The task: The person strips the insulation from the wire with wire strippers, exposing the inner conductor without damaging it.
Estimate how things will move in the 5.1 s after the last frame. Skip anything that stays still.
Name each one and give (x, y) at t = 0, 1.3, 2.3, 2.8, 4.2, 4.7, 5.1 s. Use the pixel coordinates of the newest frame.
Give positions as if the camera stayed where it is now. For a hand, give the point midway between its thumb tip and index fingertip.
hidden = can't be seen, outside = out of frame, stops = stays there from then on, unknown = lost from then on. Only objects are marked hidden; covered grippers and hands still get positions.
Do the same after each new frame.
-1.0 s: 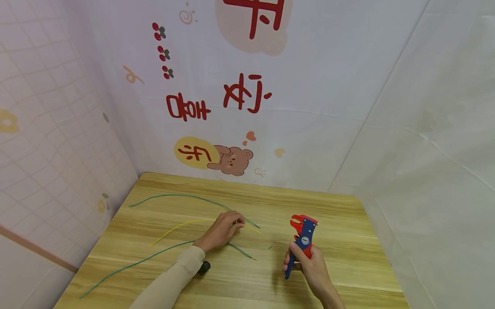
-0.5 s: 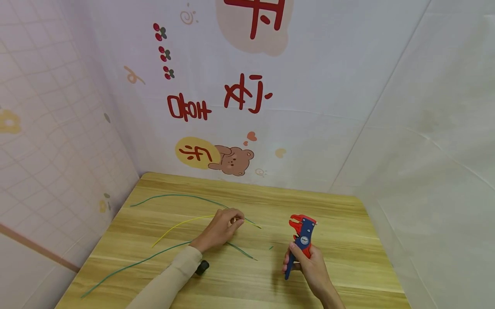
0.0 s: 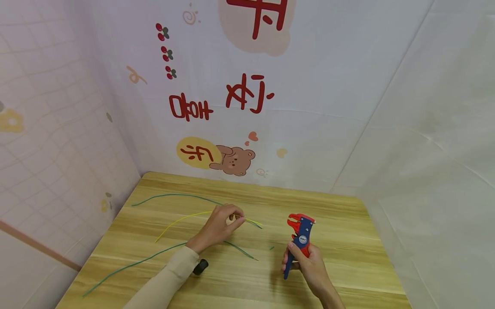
red and blue wire stripper: (302, 239) (286, 240) (277, 237) stops
right hand: (287, 248) (272, 250) (263, 250) stops

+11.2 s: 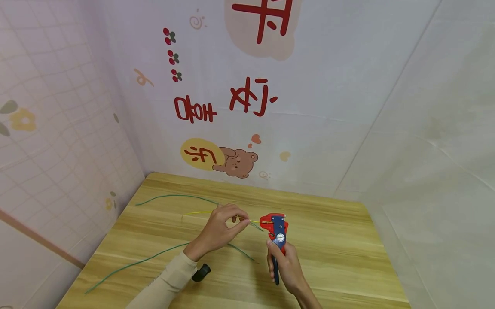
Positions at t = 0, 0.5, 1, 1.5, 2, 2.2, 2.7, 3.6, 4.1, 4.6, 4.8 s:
red and blue wire stripper: (279, 239) (279, 239) (279, 239) (280, 239) (285, 239) (286, 239) (287, 240) (290, 240) (291, 240) (295, 241) (296, 241)
yellow wire: (213, 211) (213, 211) (212, 211) (213, 211) (210, 211) (210, 211) (209, 213) (208, 217) (207, 218) (207, 223) (206, 225)
left hand: (250, 224) (249, 224) (248, 225) (247, 223) (244, 223) (244, 224) (243, 225) (242, 228) (241, 232) (240, 237) (240, 238)
right hand: (267, 251) (267, 251) (267, 250) (268, 251) (273, 251) (274, 250) (275, 249) (277, 248) (277, 248) (281, 248) (282, 249)

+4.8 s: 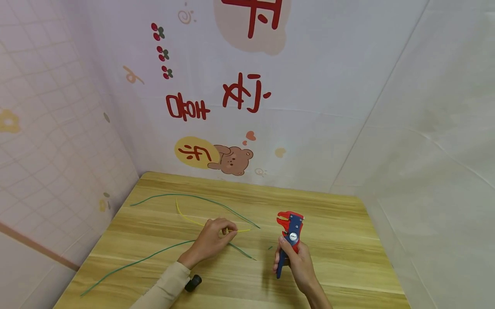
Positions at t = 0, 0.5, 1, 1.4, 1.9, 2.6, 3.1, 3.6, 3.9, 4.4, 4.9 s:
red and blue wire stripper: (292, 237) (294, 238) (293, 238) (292, 238) (293, 238) (294, 239) (295, 240) (295, 243) (295, 245) stops
left hand: (237, 236) (238, 237) (237, 237) (236, 238) (237, 239) (237, 240) (238, 234) (239, 227) (240, 223) (241, 220) (243, 219)

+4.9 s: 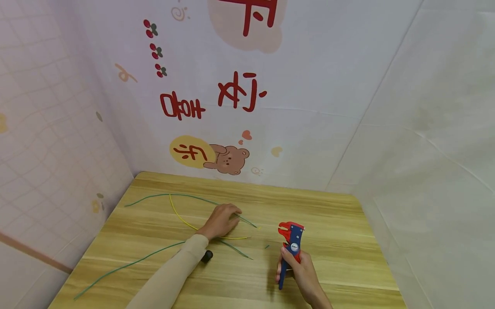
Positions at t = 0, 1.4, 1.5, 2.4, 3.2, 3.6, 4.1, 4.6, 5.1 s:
red and blue wire stripper: (294, 247) (292, 248) (292, 248) (291, 247) (288, 244) (286, 242) (285, 241) (284, 242) (280, 242)
green wire: (191, 196) (191, 193) (191, 192) (192, 189) (192, 201) (190, 207) stops
right hand: (280, 255) (279, 256) (278, 256) (276, 256) (274, 254) (272, 253) (272, 251) (270, 252) (267, 252)

